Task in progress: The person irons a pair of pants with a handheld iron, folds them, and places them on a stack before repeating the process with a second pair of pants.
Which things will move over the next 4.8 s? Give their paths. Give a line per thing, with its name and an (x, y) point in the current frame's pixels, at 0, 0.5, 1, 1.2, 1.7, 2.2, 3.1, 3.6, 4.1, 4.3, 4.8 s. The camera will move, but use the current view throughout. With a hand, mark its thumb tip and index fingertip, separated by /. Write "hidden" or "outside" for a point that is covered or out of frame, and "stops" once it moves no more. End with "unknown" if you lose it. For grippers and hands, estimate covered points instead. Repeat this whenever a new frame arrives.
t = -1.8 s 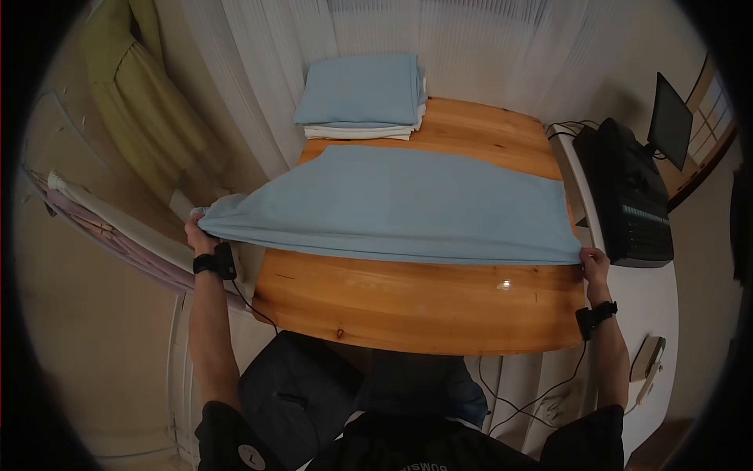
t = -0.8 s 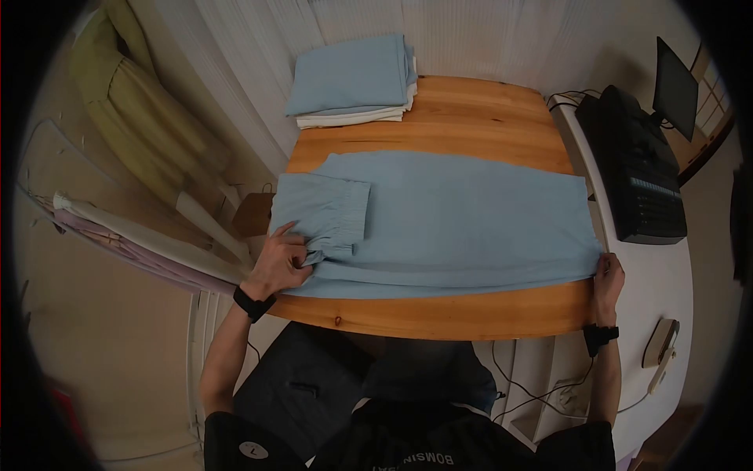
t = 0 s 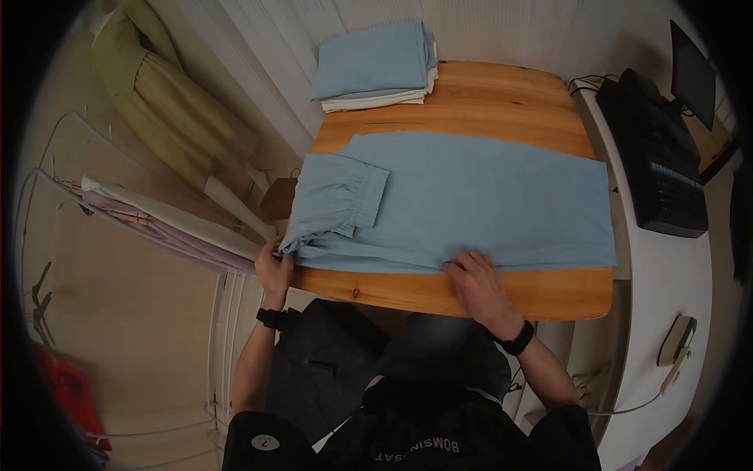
light blue pants: (447, 205) (447, 212) (441, 217) (451, 217) (468, 218) (478, 219) (481, 221) (470, 225) (443, 219) (429, 219) (430, 219)
left hand: (287, 251)/(275, 232) (278, 262)/(275, 238) (331, 257)/(347, 215) (325, 247)/(351, 221) (387, 240)/(386, 212) (394, 246)/(391, 214) (405, 248)/(387, 205) (420, 276)/(400, 223) (421, 279)/(400, 223) (420, 279)/(400, 224) (402, 251)/(396, 219)
right hand: (457, 278)/(449, 272) (465, 279)/(456, 270) (470, 288)/(462, 275) (473, 285)/(467, 272) (474, 287)/(470, 273) (473, 286)/(470, 274) (609, 256)/(614, 256) (628, 256)/(628, 255) (509, 223)/(507, 192) (472, 258)/(458, 233) (469, 279)/(457, 253)

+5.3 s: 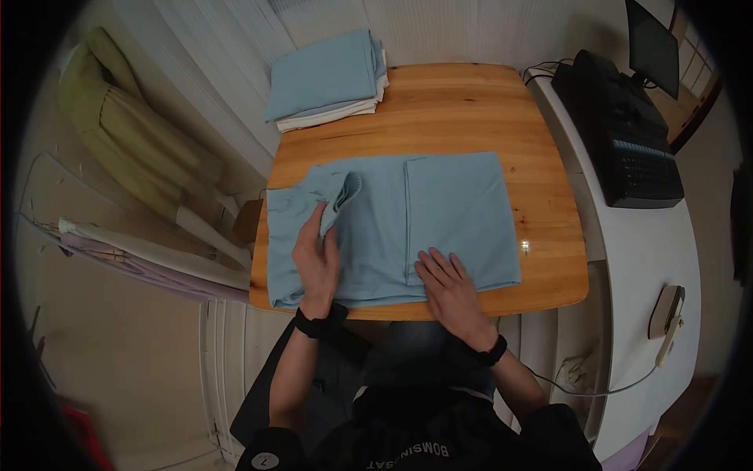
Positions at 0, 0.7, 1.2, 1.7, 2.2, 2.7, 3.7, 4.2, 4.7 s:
light blue pants: (388, 230) (396, 229) (394, 231) (394, 231) (394, 231) (389, 230) (418, 248) (349, 226) (364, 226)
left hand: (332, 231)/(324, 206) (376, 267)/(383, 239) (395, 246)/(387, 213) (375, 248)/(365, 213) (372, 249)/(364, 214) (514, 294)/(508, 260) (498, 339)/(512, 321) (296, 249)/(306, 247) (288, 253)/(291, 252)

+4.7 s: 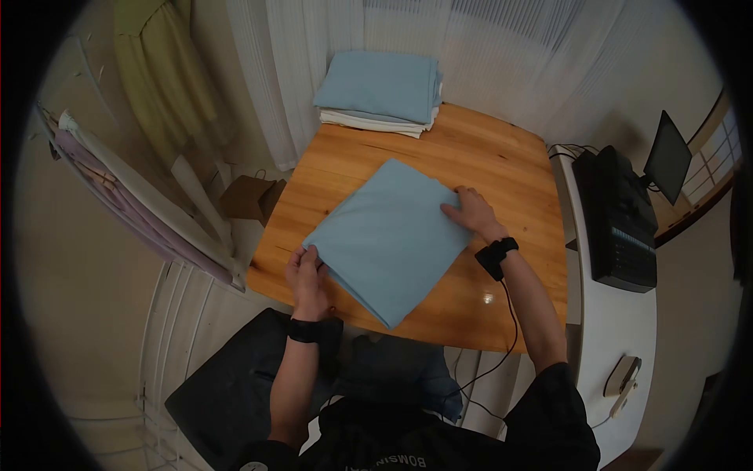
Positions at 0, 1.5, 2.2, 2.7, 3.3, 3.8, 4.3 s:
light blue pants: (388, 240) (407, 330) (409, 331) (389, 37) (380, 75) stops
left hand: (311, 245)/(312, 244) (347, 352)/(340, 341) (339, 279)/(335, 270) (332, 17)/(324, 25) (212, 304)/(219, 298) (293, 405)/(256, 394) (281, 377)/(255, 363)
right hand: (446, 205)/(456, 189) (485, 377)/(473, 370) (514, 300)/(494, 297) (462, 38)/(451, 49) (473, 376)/(461, 367) (445, 426)/(446, 421) (442, 421)/(445, 418)

